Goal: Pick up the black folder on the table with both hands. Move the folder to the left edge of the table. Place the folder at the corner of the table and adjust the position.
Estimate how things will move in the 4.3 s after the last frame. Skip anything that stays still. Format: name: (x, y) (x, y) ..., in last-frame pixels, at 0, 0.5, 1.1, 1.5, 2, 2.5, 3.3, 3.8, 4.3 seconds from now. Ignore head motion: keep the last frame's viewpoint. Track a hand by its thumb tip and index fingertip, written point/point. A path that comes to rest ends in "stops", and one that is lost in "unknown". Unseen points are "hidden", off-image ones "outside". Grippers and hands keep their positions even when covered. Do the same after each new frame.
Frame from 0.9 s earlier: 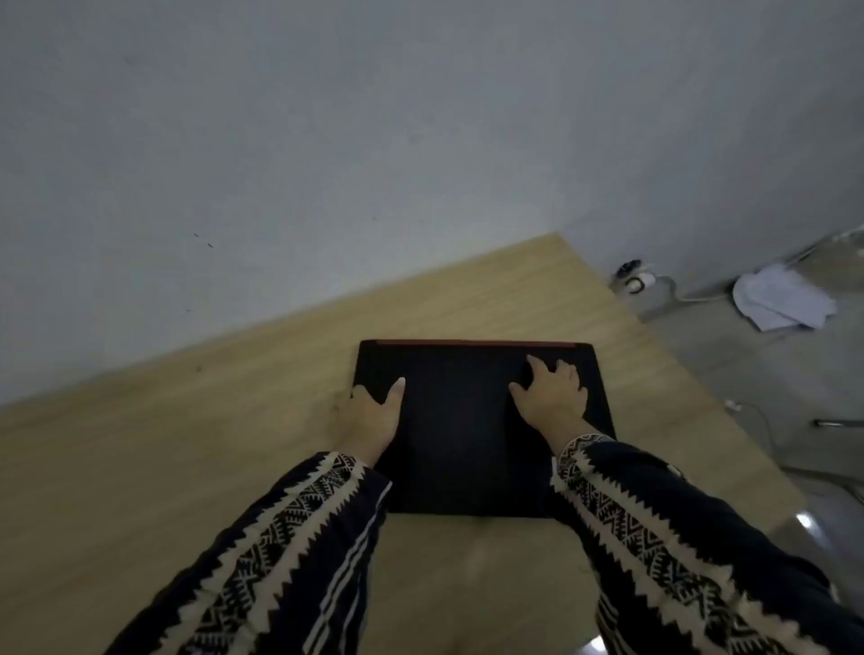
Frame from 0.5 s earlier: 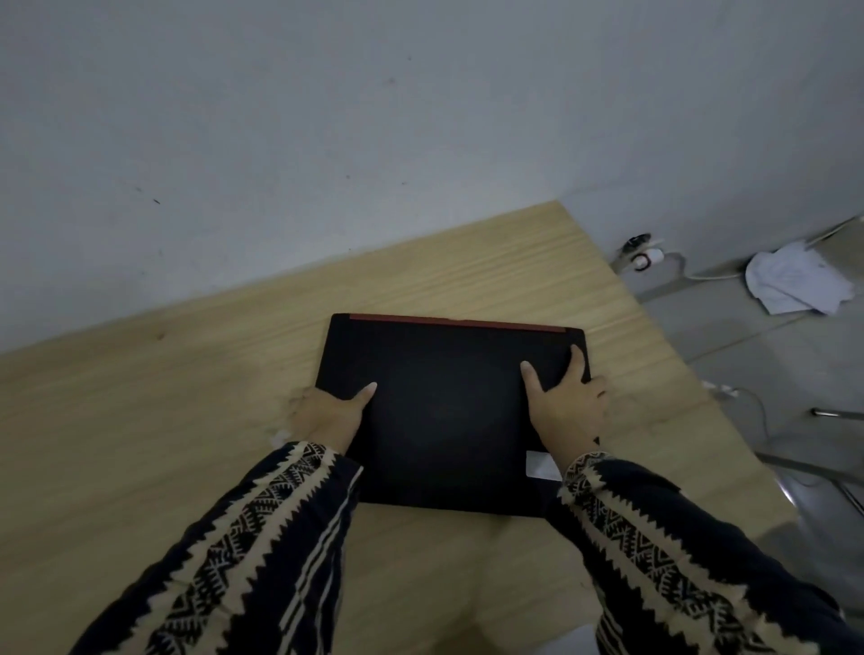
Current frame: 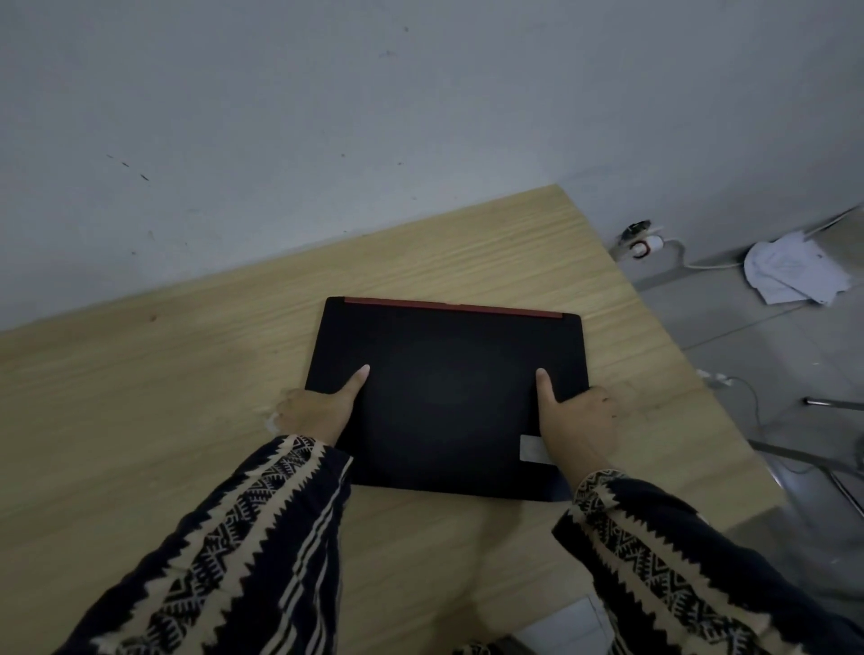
black laptop with red hinge strip: (447, 394) (445, 392) (372, 361) (269, 369) (109, 441) outside outside outside outside
left hand: (368, 366)/(311, 411) (363, 362)/(324, 406) (246, 355)/(240, 413) (102, 395)/(119, 454) outside outside outside outside outside
right hand: (542, 370)/(588, 403) (542, 370)/(554, 384) (484, 332)/(500, 343) (389, 315)/(409, 331) (221, 363)/(258, 365) (23, 396)/(91, 382) (11, 387)/(76, 419) (1, 378)/(69, 413) (21, 367)/(73, 404)

